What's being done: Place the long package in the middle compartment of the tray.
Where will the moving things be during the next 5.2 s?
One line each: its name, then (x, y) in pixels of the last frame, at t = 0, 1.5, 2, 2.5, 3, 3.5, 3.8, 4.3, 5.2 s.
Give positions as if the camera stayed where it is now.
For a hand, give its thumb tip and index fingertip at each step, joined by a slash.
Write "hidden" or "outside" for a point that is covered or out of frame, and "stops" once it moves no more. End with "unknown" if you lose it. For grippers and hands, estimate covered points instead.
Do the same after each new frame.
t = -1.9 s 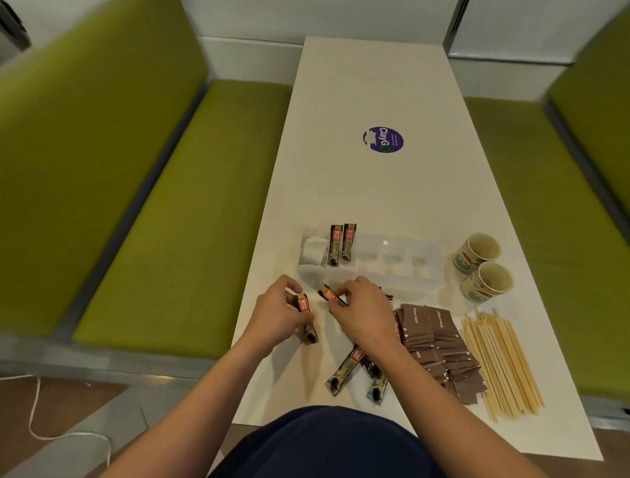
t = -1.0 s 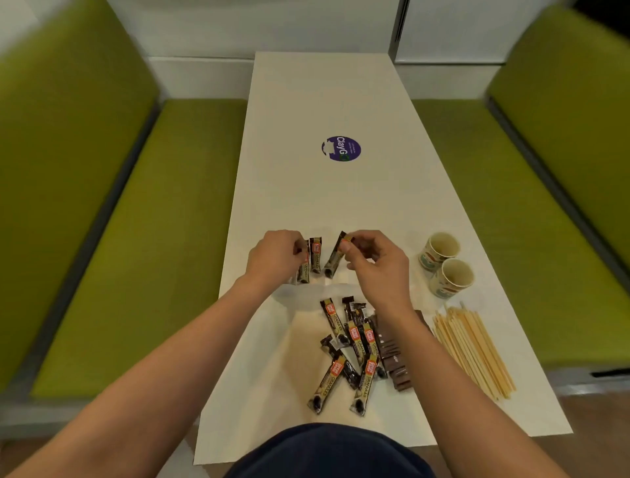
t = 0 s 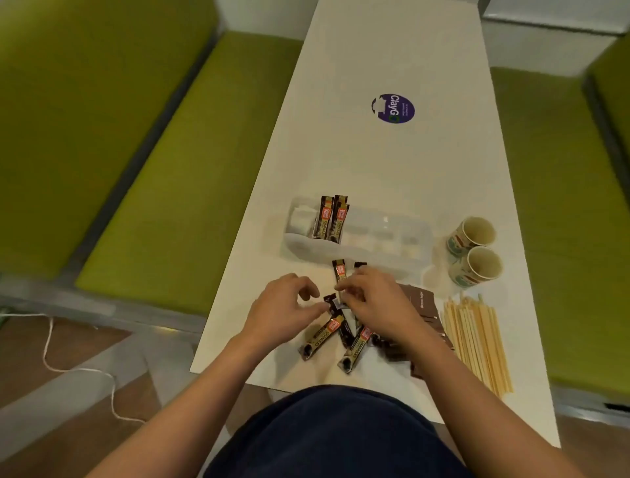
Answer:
long black and gold sachet: (323, 335) (326, 221) (323, 222) (321, 223) (322, 224) (322, 224) hidden hidden hidden
long black and gold sachet: (341, 321) (371, 216) (339, 220) (336, 225) (337, 225) (337, 225) (337, 225) (337, 225) hidden
long black and gold sachet: (341, 275) (341, 275) (341, 275) (341, 275) (345, 282) (333, 287) (327, 219) (323, 222) (324, 226)
long black and gold sachet: (358, 306) (358, 306) (358, 306) (358, 306) (359, 301) (361, 291) (366, 286) (364, 209) (338, 225)
left hand: (329, 302)/(319, 294) (331, 200)/(335, 196) (319, 209)/(323, 202) (318, 207)/(320, 198) (348, 278)/(343, 257) (330, 276)/(323, 270) (322, 206)/(322, 205) (322, 216)/(324, 213) (313, 220)/(315, 197)
right hand: (342, 290)/(335, 285) (387, 207)/(389, 205) (351, 200)/(347, 205) (347, 209)/(352, 216) (351, 300)/(357, 280) (353, 287)/(359, 273) (363, 273)/(369, 269) (377, 197)/(376, 195) (343, 218)/(351, 207)

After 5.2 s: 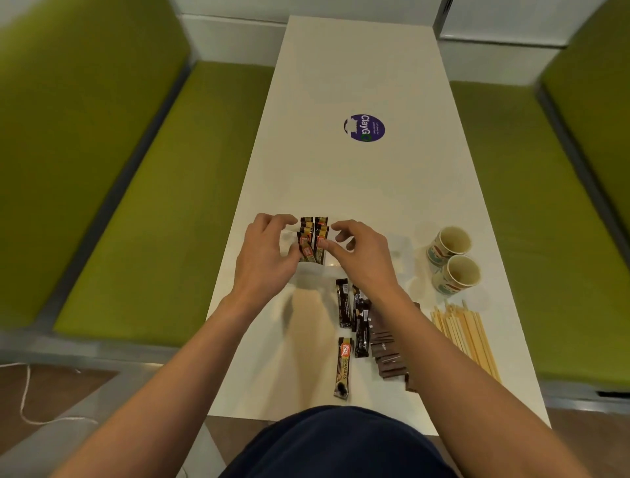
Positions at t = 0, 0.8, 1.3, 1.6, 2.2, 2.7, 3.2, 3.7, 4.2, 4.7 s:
long black and gold sachet: (343, 368) (333, 373) (300, 270) (302, 245) (303, 246) (303, 245) (303, 248) (302, 249) (302, 249) hidden
long black and gold sachet: (361, 329) (361, 333) (361, 317) (353, 287) (318, 242) (317, 246) stops
long black and gold sachet: (344, 303) (344, 303) (344, 303) (344, 303) (344, 303) (344, 303) (344, 303) (337, 298) (311, 305) (306, 245)
long black and gold sachet: (357, 304) (357, 304) (357, 304) (357, 304) (357, 304) (357, 304) (357, 304) (355, 305) (346, 311) (346, 273)
left hand: (295, 244)/(295, 221) (337, 359)/(334, 343) (294, 262)/(295, 256) (297, 233)/(298, 226) (309, 237)/(310, 228) (302, 245)/(306, 245) (283, 252)/(296, 244) (342, 309)/(342, 306) (317, 301)/(305, 303) (305, 235)/(306, 233)
right hand: (324, 239)/(332, 227) (352, 322)/(361, 299) (369, 291)/(380, 299) (353, 268)/(364, 274) (327, 229)/(328, 222) (317, 234)/(319, 233) (346, 245)/(348, 234) (356, 298)/(357, 297) (332, 302)/(345, 291) (347, 264)/(347, 259)

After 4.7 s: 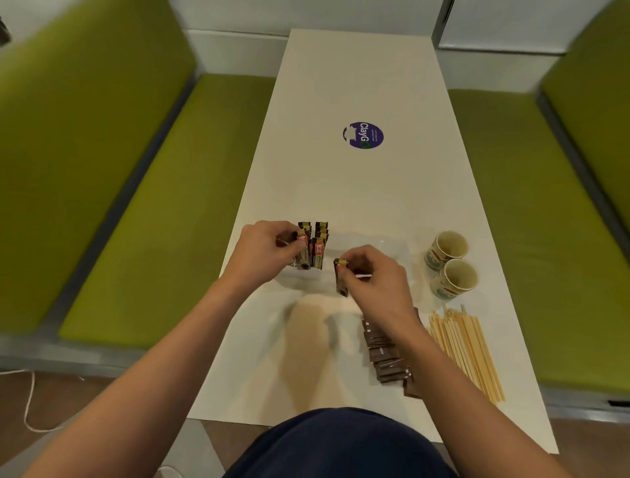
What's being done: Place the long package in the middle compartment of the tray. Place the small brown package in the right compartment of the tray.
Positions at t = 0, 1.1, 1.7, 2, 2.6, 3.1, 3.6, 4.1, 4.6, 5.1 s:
long black and gold sachet: (341, 277) (316, 253) (317, 258) (317, 258) (317, 258) (317, 258) hidden hidden hidden hidden
small brown packet: hidden hidden hidden hidden (369, 318) (363, 302) (343, 252) (343, 260) stops
small brown packet: hidden hidden hidden hidden (403, 315) (397, 312) (405, 302) (378, 245) (364, 260) (363, 264)
left hand: (301, 240)/(303, 238) (299, 253)/(298, 250) (301, 274)/(305, 261) (380, 317)/(363, 313) (377, 317)/(363, 297) (360, 306)/(367, 297) (334, 240)/(339, 242) (333, 245)/(330, 249) (340, 238)/(335, 230) (347, 299)/(340, 290)
right hand: (343, 268)/(342, 263) (319, 248)/(320, 245) (393, 292)/(391, 290) (398, 312)/(396, 309) (407, 315)/(415, 304) (398, 319)/(403, 295) (416, 300)/(418, 297) (396, 237)/(391, 238) (375, 243)/(369, 247) (374, 295)/(369, 292)

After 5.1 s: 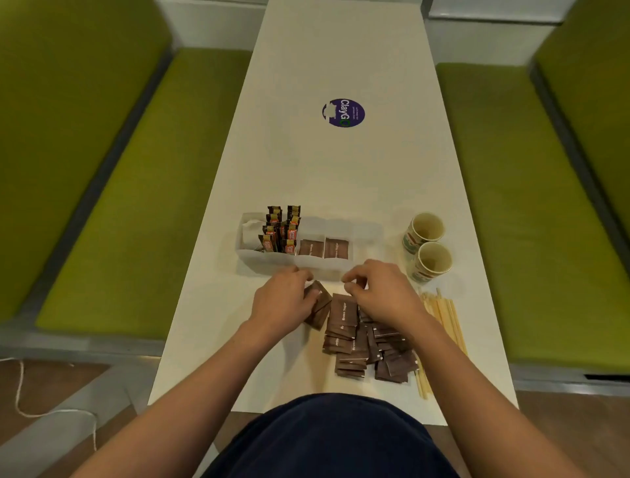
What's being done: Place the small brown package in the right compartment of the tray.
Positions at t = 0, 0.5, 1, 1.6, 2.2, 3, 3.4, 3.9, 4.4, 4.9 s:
small brown packet: (317, 298) (315, 294) (312, 224) (315, 245) (311, 243) (311, 243) hidden hidden hidden hidden
small brown packet: (344, 309) (346, 303) (346, 299) (342, 303) (340, 305) (337, 233) (339, 242) (337, 247) stops
small brown packet: (318, 317) (318, 317) (318, 317) (318, 317) (318, 317) (315, 298) (310, 246) (312, 239) (313, 245) (313, 244)
left hand: (319, 284)/(313, 275) (312, 291)/(314, 288) (301, 211)/(307, 209) (297, 230)/(303, 230) (324, 267)/(325, 259) (304, 300)/(312, 289) (299, 246)/(303, 241) (308, 220)/(311, 222) (304, 225)/(308, 224) (348, 322)/(355, 302)
right hand: (346, 280)/(341, 277) (338, 314)/(348, 280) (342, 305)/(346, 283) (341, 307)/(340, 307) (340, 316)/(336, 309) (347, 222)/(342, 225) (352, 227)/(346, 233) (349, 228)/(348, 224) (370, 285)/(367, 280) (370, 310)/(362, 291)

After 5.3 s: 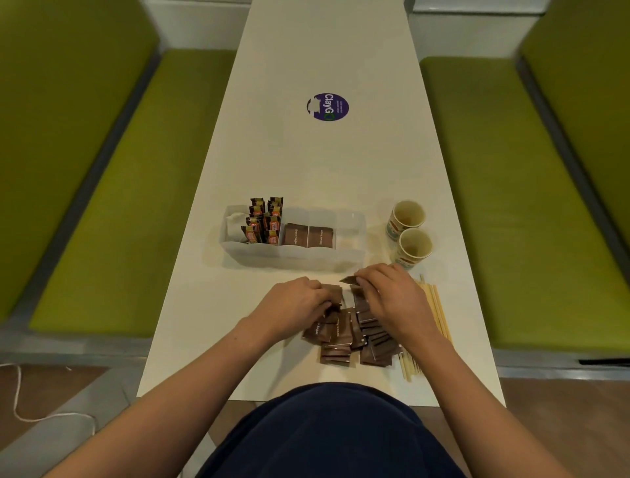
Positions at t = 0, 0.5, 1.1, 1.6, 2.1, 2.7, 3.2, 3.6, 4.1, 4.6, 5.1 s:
small brown packet: (350, 281) (326, 217) (320, 235) (320, 235) (320, 235) (320, 235) (320, 235) (320, 235) (320, 235) hidden hidden
small brown packet: (332, 295) (299, 234) (295, 230) (301, 233) (294, 235) (294, 235) (294, 235) (294, 235) hidden hidden hidden
small brown packet: hidden (324, 305) (324, 305) (324, 305) (314, 310) (318, 314) (299, 222) (295, 222) (297, 235) stops
small brown packet: hidden hidden hidden hidden (325, 299) (328, 283) (324, 275) (351, 252) (335, 209) (320, 234) (321, 234)
left hand: (332, 297)/(339, 291) (290, 228)/(290, 226) (294, 204)/(294, 210) (304, 215)/(305, 210) (314, 319)/(308, 305) (315, 326)/(319, 314) (288, 218)/(292, 214) (284, 205)/(290, 211) (292, 207)/(295, 205) (286, 233)/(287, 236) (323, 312)/(336, 298)
right hand: (363, 280)/(359, 275) (336, 206)/(332, 207) (334, 229)/(330, 226) (345, 248)/(340, 243) (320, 313)/(317, 297) (332, 296)/(322, 279) (333, 286)/(327, 278) (365, 257)/(365, 238) (347, 204)/(345, 202) (325, 219)/(320, 222) (347, 286)/(342, 281)

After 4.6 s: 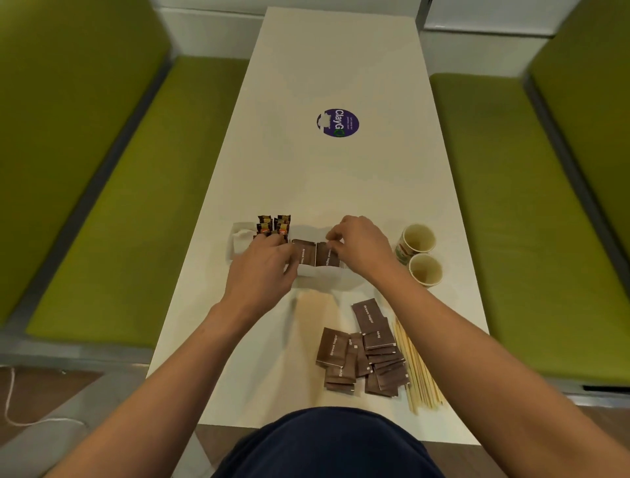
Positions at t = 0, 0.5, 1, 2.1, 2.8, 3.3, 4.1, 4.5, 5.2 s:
small brown packet: (333, 347) (333, 348) (329, 341) (304, 251) (303, 253) (303, 253) (303, 253) hidden hidden
small brown packet: hidden hidden (344, 362) (351, 249) (328, 253) stops
small brown packet: hidden hidden hidden (339, 353) (339, 353) (339, 353) (331, 332) (305, 253) (304, 252)
small brown packet: (367, 314) (367, 314) (367, 314) (367, 314) (367, 314) (367, 314) (358, 318) (351, 280) (339, 238)
left hand: (295, 254)/(294, 257) (329, 337)/(342, 322) (324, 348)/(325, 338) (291, 232)/(291, 235) (288, 252)/(287, 248) (333, 318)/(333, 308) (336, 332)/(334, 325) (297, 244)/(302, 236) (304, 235)/(306, 228)
right hand: (333, 240)/(328, 242) (355, 312)/(349, 305) (343, 368)/(331, 345) (365, 253)/(365, 245) (334, 239)/(331, 237) (363, 298)/(355, 293) (366, 311)/(362, 308) (364, 278)/(360, 269) (349, 228)/(344, 230)

